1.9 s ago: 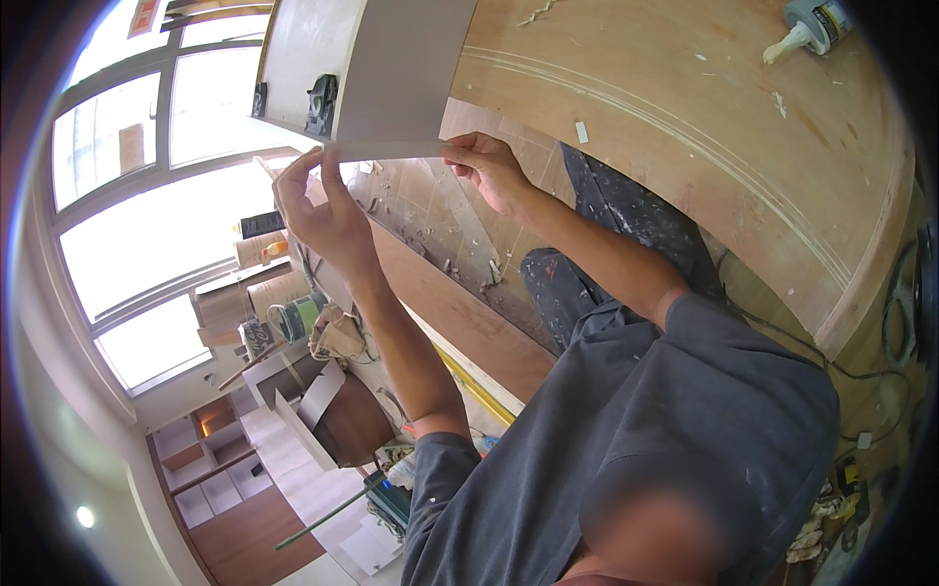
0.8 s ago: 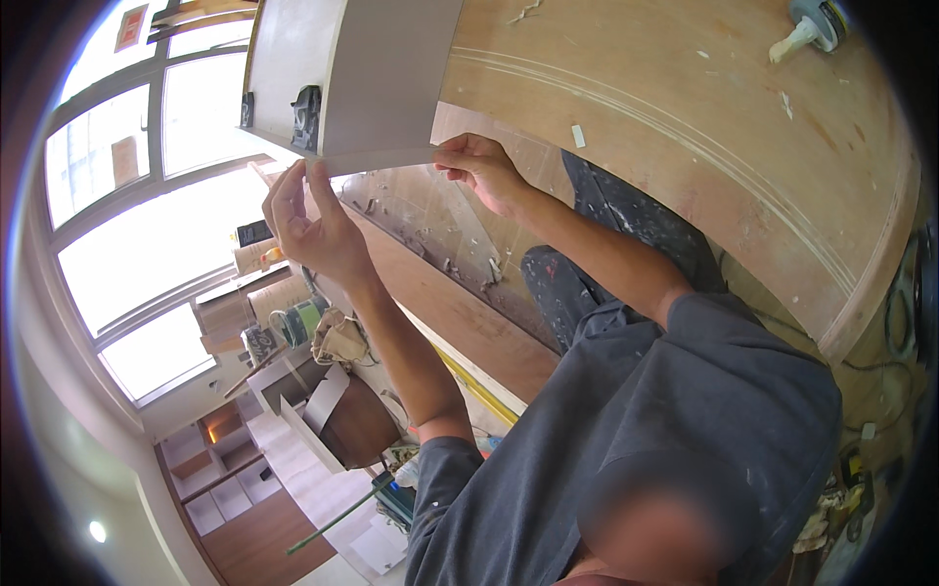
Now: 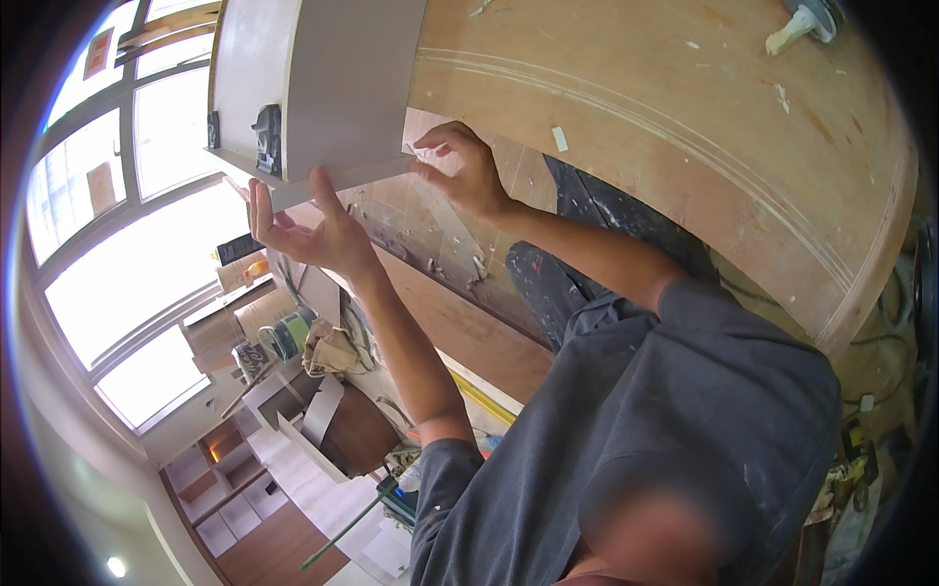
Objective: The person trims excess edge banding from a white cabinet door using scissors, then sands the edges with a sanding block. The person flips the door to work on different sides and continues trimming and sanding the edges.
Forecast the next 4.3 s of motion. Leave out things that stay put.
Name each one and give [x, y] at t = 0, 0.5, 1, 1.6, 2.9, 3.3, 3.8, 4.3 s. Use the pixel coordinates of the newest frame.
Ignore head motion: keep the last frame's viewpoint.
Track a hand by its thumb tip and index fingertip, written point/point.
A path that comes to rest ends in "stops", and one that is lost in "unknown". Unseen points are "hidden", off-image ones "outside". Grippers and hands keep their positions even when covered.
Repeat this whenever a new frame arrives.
grey edge banding strip: [349, 176] [349, 178] [327, 182] [326, 193] [341, 191] [338, 198] [346, 195] [344, 179]
left hand: [318, 171]/[265, 187] [320, 172]/[266, 187] [291, 200]/[268, 179] [297, 204]/[273, 177] [316, 190]/[255, 195] [346, 181]/[252, 192] [299, 192]/[256, 195] [316, 184]/[265, 179]
right hand: [413, 168]/[418, 150] [413, 179]/[412, 160] [330, 205]/[319, 181] [324, 206]/[311, 185] [430, 221]/[399, 176] [440, 225]/[406, 184] [445, 220]/[411, 183] [432, 237]/[451, 222]

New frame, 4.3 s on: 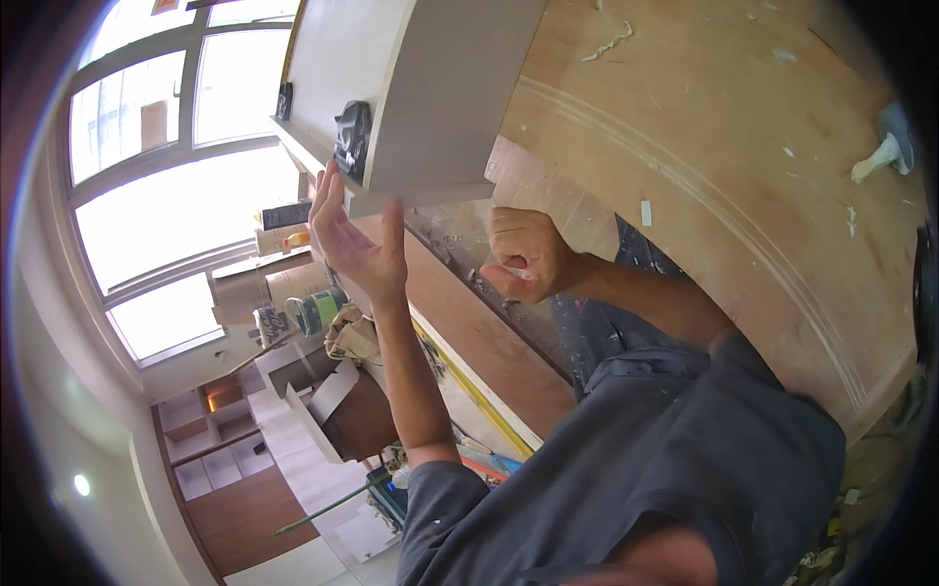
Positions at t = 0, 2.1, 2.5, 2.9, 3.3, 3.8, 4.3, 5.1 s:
left hand: [391, 193]/[339, 176] [368, 180]/[351, 174] [425, 177]/[349, 168] [405, 168]/[352, 159] [379, 158]/[360, 152] [493, 155]/[388, 161] [486, 175]/[500, 157] [436, 199]/[422, 184]
right hand: [495, 269]/[517, 260] [536, 210]/[539, 199] [525, 186]/[520, 181] [496, 169]/[496, 167] [509, 164]/[507, 159] [602, 162]/[596, 162] [590, 178]/[588, 168] [485, 192]/[490, 172]

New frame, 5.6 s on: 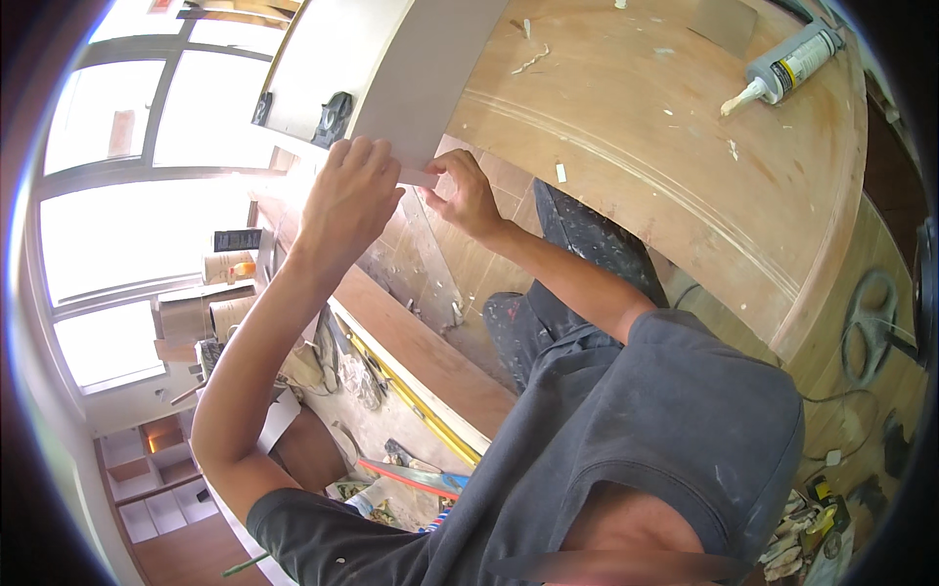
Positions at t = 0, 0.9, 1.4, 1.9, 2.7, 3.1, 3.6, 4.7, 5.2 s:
black-handled scissors: hidden hidden [400, 375] [397, 381] [477, 253] [568, 239] [527, 79] [376, 101] [361, 93]
left hand: [394, 194]/[384, 170] [258, 259]/[242, 259] [370, 365]/[363, 363] [395, 394]/[388, 383] [488, 274]/[479, 250] [571, 288]/[563, 250] [493, 186]/[448, 162] [382, 148]/[327, 129] [338, 191]/[304, 165]
right hand: [422, 194]/[431, 171] [513, 219]/[516, 213] [523, 235]/[526, 231] [518, 240]/[521, 237] [497, 291]/[469, 239] [589, 296]/[578, 229] [532, 153]/[520, 106] [402, 97]/[358, 80] [389, 84]/[316, 70]

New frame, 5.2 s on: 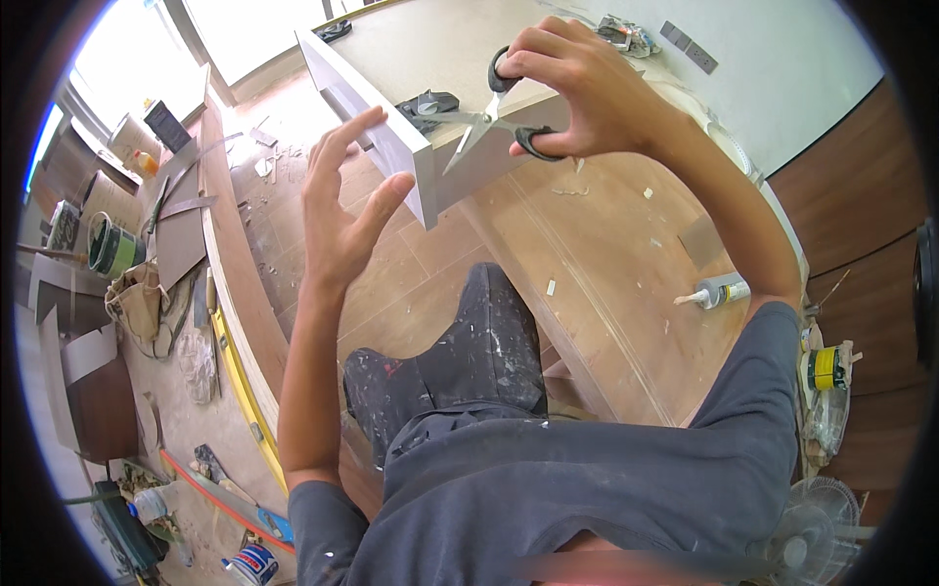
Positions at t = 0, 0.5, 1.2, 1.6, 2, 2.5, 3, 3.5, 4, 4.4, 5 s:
black-handled scissors: [489, 120] [462, 165] [449, 131] [459, 145] [461, 147] [463, 143] stops
left hand: [416, 178]/[393, 124] [387, 206]/[396, 213] [438, 171]/[403, 103] [441, 167]/[414, 112] stops
right hand: [526, 140]/[508, 77] [512, 173]/[487, 116] [488, 150]/[472, 107] [494, 149]/[487, 112] [489, 147]/[491, 110] [512, 143]/[504, 121] [506, 145]/[506, 122] [516, 142]/[514, 121] [512, 144]/[518, 120] [500, 161]/[506, 123] [515, 142]/[518, 124]

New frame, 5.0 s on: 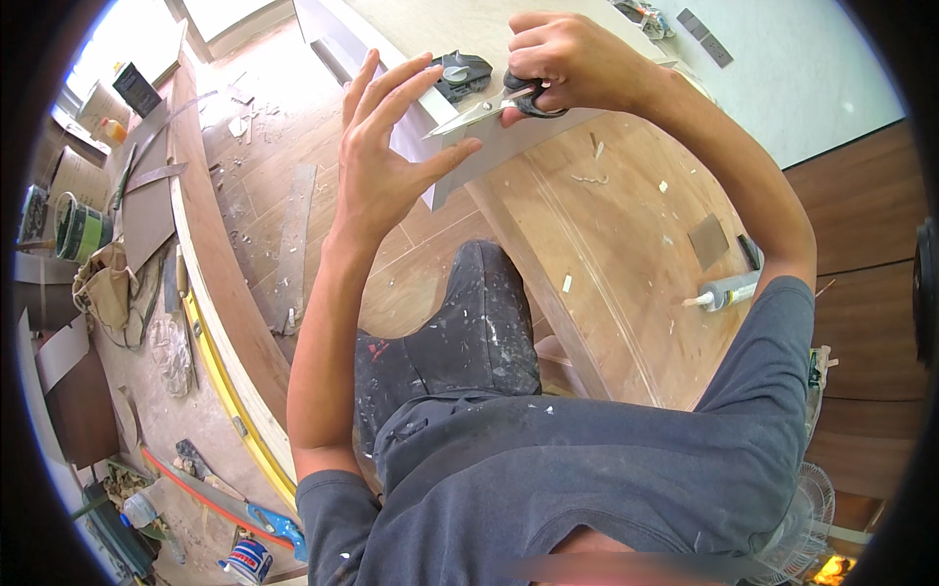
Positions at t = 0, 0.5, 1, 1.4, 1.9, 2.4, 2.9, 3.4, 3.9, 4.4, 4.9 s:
black-handled scissors: [490, 105] [588, 54] [602, 346] [517, 378] [451, 303] [444, 276] [463, 309] [437, 272] [468, 302] [422, 229] [429, 227]
left hand: [469, 146]/[444, 74] [466, 133]/[439, 74] [467, 138]/[443, 65] [447, 183]/[387, 122] [384, 165]/[400, 164] [353, 133]/[333, 117] [354, 104]/[371, 50] [390, 93]/[398, 43] [467, 124]/[472, 55] [428, 82]/[442, 28] [444, 93]/[497, 36]
right hand: [554, 121]/[563, 102] [577, 129]/[594, 83] [599, 430]/[576, 362] [507, 412]/[493, 413] [449, 297]/[430, 310] [434, 287]/[417, 304] [453, 327]/[450, 327] [422, 295]/[412, 297] [464, 309]/[421, 314] [408, 235]/[382, 236] [416, 219]/[388, 221]

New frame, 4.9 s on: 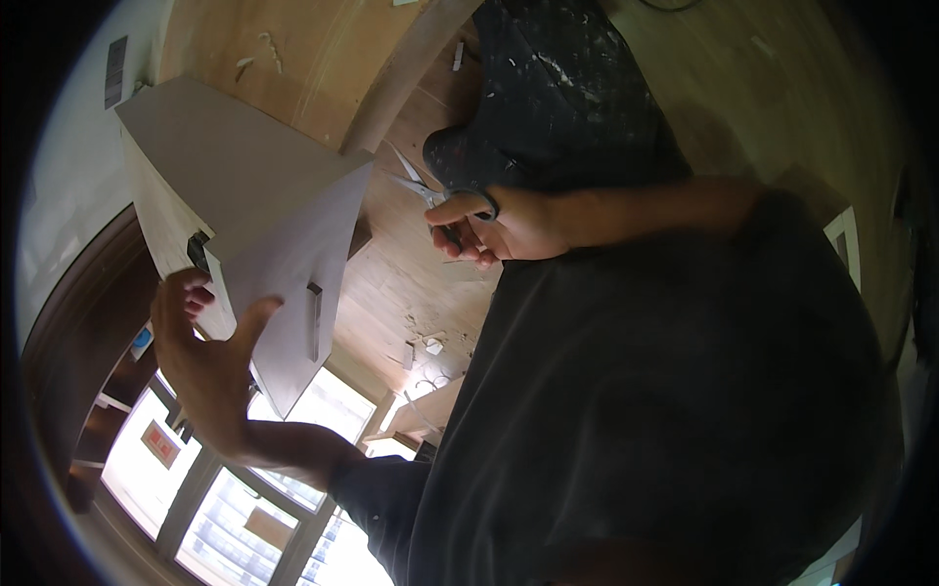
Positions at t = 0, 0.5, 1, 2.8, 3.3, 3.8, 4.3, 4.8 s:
black-handled scissors: [431, 196] [411, 193] [399, 198] [401, 180] [402, 175] [395, 176] [396, 200] [396, 212]
left hand: [270, 302]/[200, 287] [225, 250]/[214, 173] [221, 265]/[218, 194] [214, 196]/[226, 155] [199, 184]/[220, 145] [205, 215]/[215, 167] [205, 264]/[212, 216] [199, 277]/[216, 226]
right hand: [426, 221]/[443, 246] [408, 219]/[426, 232] [396, 229]/[417, 250] [397, 202]/[428, 213] [393, 197]/[424, 211] [392, 207]/[430, 219] [400, 244]/[435, 255] [399, 256]/[428, 260]

